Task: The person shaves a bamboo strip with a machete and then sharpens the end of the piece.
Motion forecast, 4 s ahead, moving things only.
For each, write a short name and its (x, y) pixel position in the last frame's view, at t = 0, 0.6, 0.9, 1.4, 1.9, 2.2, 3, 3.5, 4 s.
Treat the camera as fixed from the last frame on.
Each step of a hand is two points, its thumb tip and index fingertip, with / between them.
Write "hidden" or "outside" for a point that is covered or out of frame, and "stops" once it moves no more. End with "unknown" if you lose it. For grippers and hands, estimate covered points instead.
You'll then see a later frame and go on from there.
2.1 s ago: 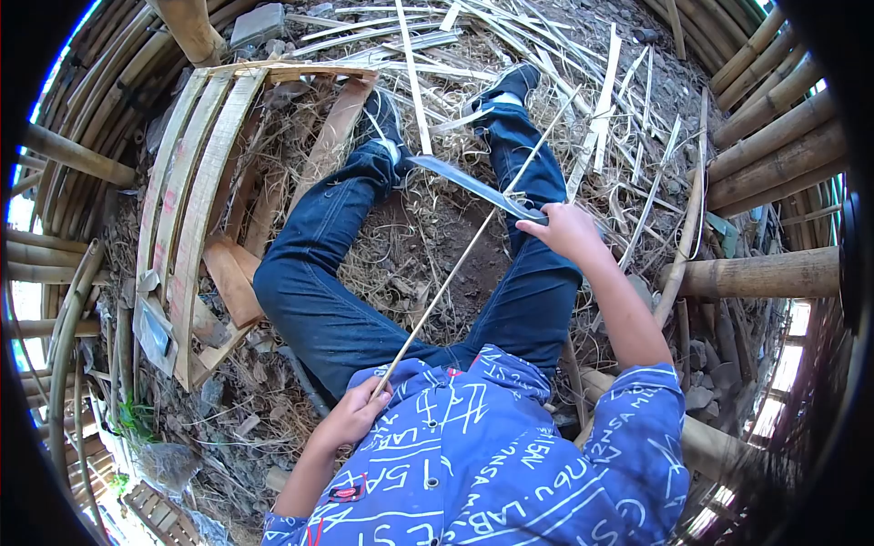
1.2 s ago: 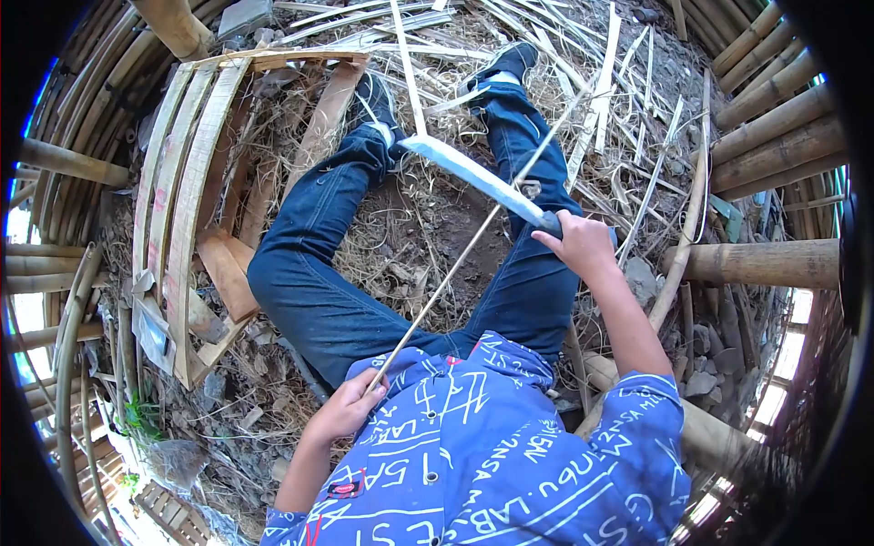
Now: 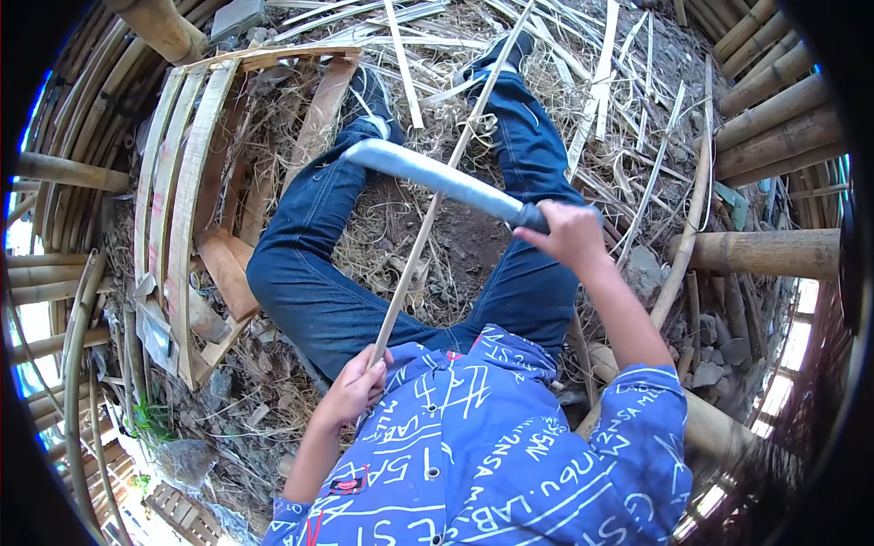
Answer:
machete with dark handle: (464, 188) (476, 156) (428, 209) (355, 279) (425, 202) (433, 187) (400, 229) (385, 255) (388, 250)
long pale bamboo strip: (441, 194) (445, 196) (451, 198) (449, 202) (446, 215) (444, 217) (438, 207) stops
left hand: (384, 360)/(391, 360) (374, 377)/(379, 374) (392, 369)/(386, 364) (407, 356)/(398, 348) (409, 385)/(402, 361) (404, 389)/(395, 363) (393, 372)/(389, 347) stops
right hand: (517, 230)/(546, 214) (515, 192)/(544, 184) (485, 247)/(512, 231) (424, 326)/(444, 311) (470, 250)/(497, 250) (478, 229)/(507, 228) (465, 277)/(479, 262) (453, 295)/(471, 276) (452, 294)/(472, 275)

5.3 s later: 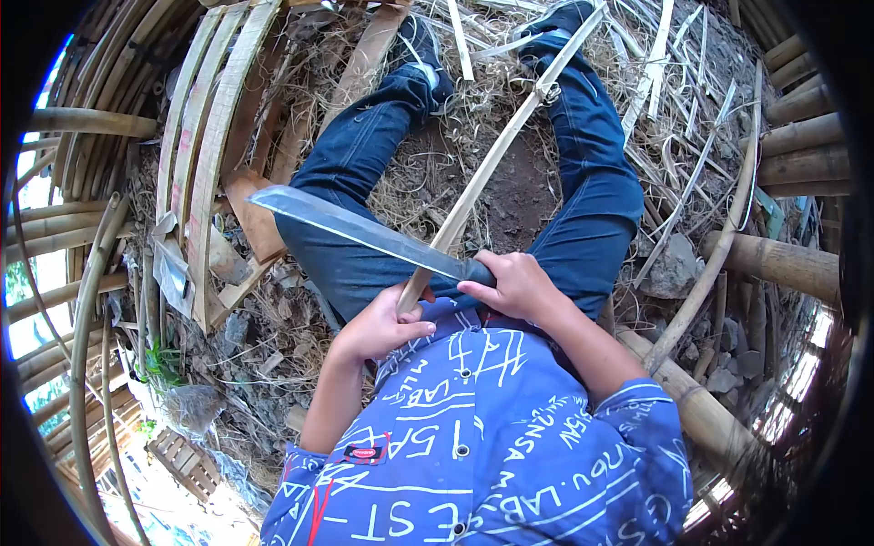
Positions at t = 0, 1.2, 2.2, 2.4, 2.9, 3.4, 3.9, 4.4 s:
machete with dark handle: (389, 242) (462, 152) (479, 116) (487, 112) (569, 93) (473, 135) (491, 106) (527, 97)
long pale bamboo strip: (492, 161) (481, 165) (472, 180) (470, 188) (460, 192) (470, 183) stops
left hand: (436, 329)/(433, 298) (409, 353)/(411, 317) (391, 377)/(394, 337) (389, 383)/(394, 342) (375, 387)/(383, 348) (386, 381)/(390, 341) stops
right hand: (459, 284)/(478, 267) (511, 199)/(537, 201) (527, 158)/(550, 158) (536, 152)/(561, 149) (594, 144)/(613, 154) (524, 179)/(546, 179) (538, 148)/(566, 150) (573, 161)/(586, 169)

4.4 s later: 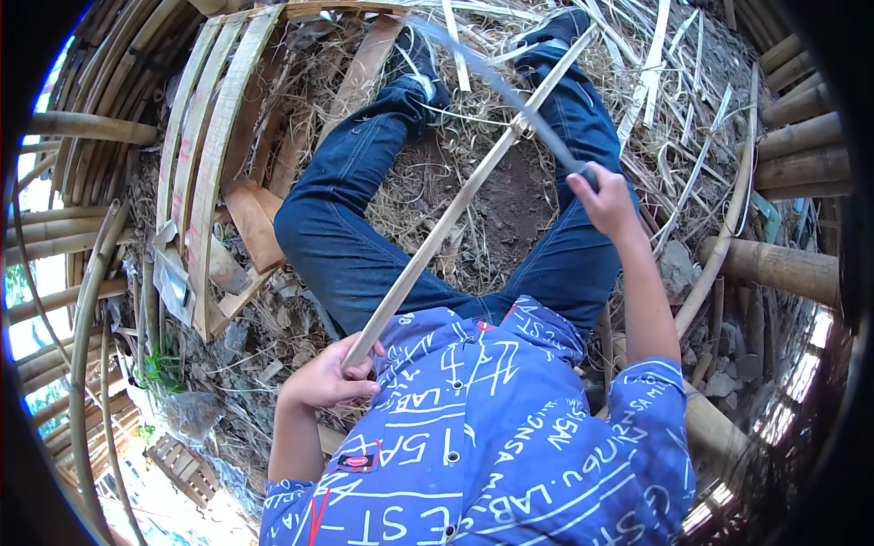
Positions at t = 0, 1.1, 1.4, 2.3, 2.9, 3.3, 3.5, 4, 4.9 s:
machete with dark handle: (522, 109) (501, 116) (480, 133) (459, 161) (342, 295) (357, 252) (370, 235) (381, 242) (391, 257)
long pale bamboo strip: (464, 195) (465, 202) (465, 196) (471, 199) (495, 199) (475, 147) (476, 150) (480, 167) (483, 171)
left hand: (382, 390)/(385, 354) (383, 403)/(389, 363) (381, 392)/(385, 354) (383, 389)/(397, 348) (391, 412)/(410, 367) (438, 332)/(426, 313) (449, 318)/(429, 305) (440, 319)/(442, 304) (442, 290)/(447, 289)
right hand: (567, 173)/(580, 180) (541, 149)/(571, 142) (534, 180)/(556, 175) (503, 206)/(521, 213) (432, 340)/(447, 316) (430, 304)/(448, 290) (438, 287)/(453, 279) (446, 286)/(464, 277) (450, 289)/(475, 279)

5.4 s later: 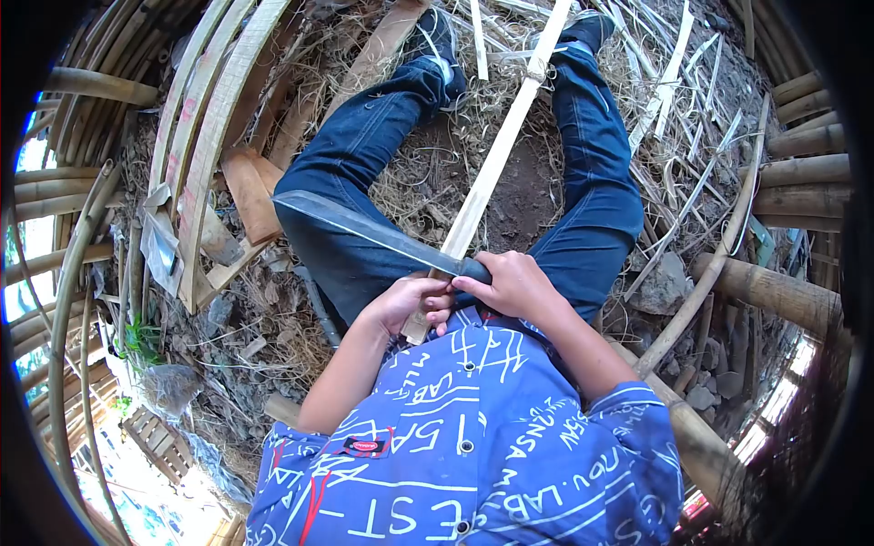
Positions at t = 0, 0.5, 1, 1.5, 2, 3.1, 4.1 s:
machete with dark handle: (399, 242) (418, 215) (477, 139) (478, 109) (490, 96) (399, 195) (482, 109)
long pale bamboo strip: (492, 167) (488, 172) (481, 174) (462, 177) stops
left hand: (446, 280)/(450, 286) (452, 285)/(447, 294) (443, 290)/(437, 297) (415, 301)/(409, 311) (392, 315)/(394, 325) (433, 339)/(420, 312) (419, 353)/(406, 325)
right hand: (456, 277)/(484, 271) (474, 252)/(504, 243) (520, 175)/(546, 181) (515, 144)/(542, 150) (523, 134)/(551, 141) (458, 244)/(485, 239) (518, 149)/(543, 156)

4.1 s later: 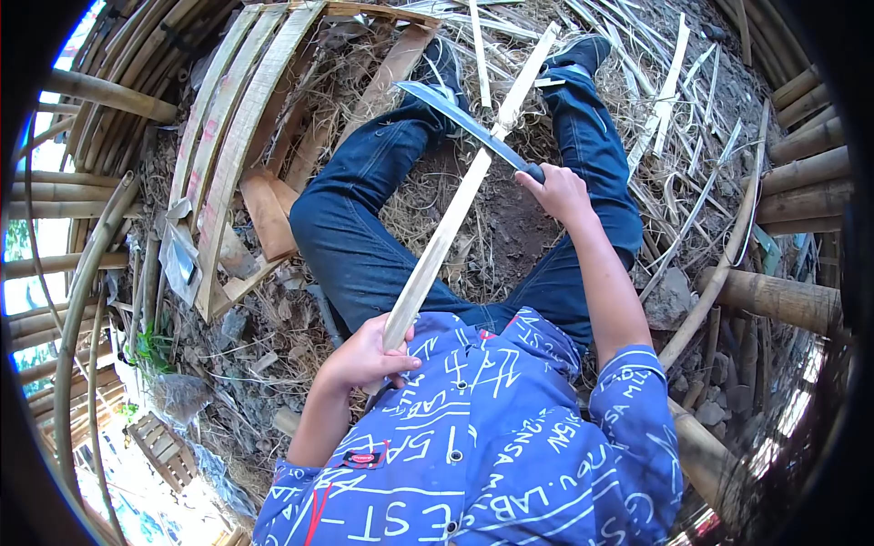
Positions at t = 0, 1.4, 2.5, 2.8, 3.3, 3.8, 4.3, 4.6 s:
machete with dark handle: (483, 135) (482, 129) (493, 120) (509, 104) (505, 130) (512, 151) (496, 176) (534, 157)
long pale bamboo strip: (463, 198) (452, 193) (458, 180) (454, 187) (455, 173) (454, 171) (459, 166) (457, 158)
left hand: (421, 361)/(410, 336) (400, 370)/(391, 343) (395, 351)/(385, 336) (391, 375)/(385, 350) (389, 338)/(379, 329) (401, 332)/(391, 326) (411, 321)/(396, 314) (398, 313)/(379, 307)
right hand: (517, 172)/(542, 178) (517, 170)/(538, 176) (522, 165)/(541, 177) (533, 152)/(560, 163) (519, 157)/(523, 183) (527, 178)/(504, 209) (521, 203)/(494, 241) (556, 179)/(526, 210)

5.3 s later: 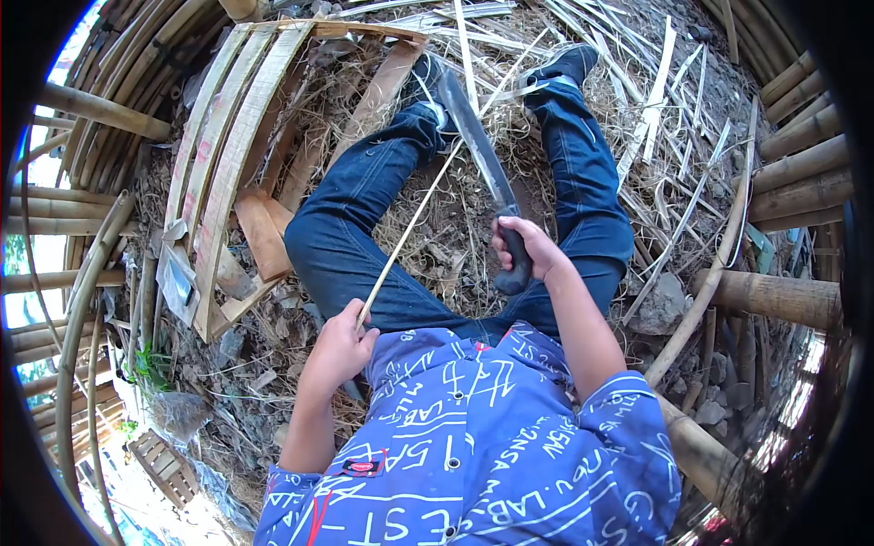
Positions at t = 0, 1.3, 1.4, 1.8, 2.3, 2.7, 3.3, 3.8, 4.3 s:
machete with dark handle: (493, 177) (477, 194) (466, 206) (467, 213) (434, 247) (466, 207) (457, 221) (454, 226) (460, 236)
long pale bamboo strip: (440, 177) (435, 181) (434, 180) (436, 177) (431, 178) (422, 189) (414, 188) stops
left hand: (373, 327)/(364, 319) (377, 321)/(366, 315) (376, 322)/(365, 314) (372, 320)/(362, 312) (378, 317)/(367, 309) (359, 330)/(360, 320) (346, 306)/(343, 298) (342, 305)/(342, 297) (338, 304)/(337, 297)
right hand: (500, 213)/(500, 229) (489, 218)/(489, 237) (480, 228)/(480, 249) (486, 229)/(485, 250) (462, 265)/(468, 284) (483, 226)/(484, 246) (474, 243)/(478, 260) (469, 252)/(475, 268) (477, 262)/(483, 276)

